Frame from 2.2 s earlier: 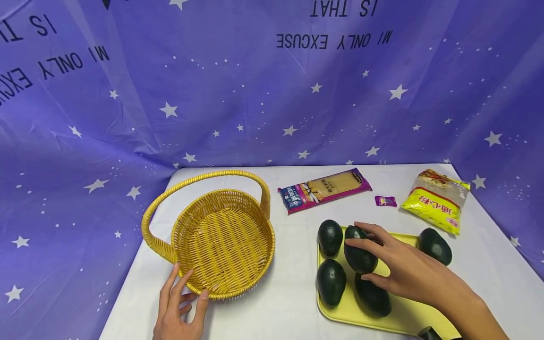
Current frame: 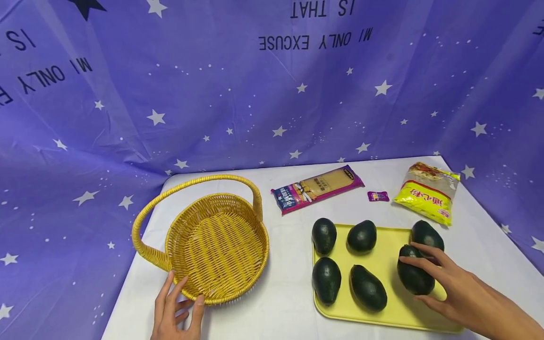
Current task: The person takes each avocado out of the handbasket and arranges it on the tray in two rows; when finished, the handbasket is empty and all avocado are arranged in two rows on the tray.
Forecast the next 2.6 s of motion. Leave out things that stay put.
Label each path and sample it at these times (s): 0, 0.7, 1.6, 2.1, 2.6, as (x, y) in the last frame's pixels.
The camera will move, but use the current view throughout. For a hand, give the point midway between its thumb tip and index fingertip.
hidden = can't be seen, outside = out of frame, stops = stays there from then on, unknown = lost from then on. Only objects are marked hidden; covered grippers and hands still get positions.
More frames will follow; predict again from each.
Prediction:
dark green avocado: (416, 270) (433, 287) (440, 295) (437, 294) (428, 294)
right hand: (407, 281) (425, 299) (430, 305) (431, 305) (424, 300)

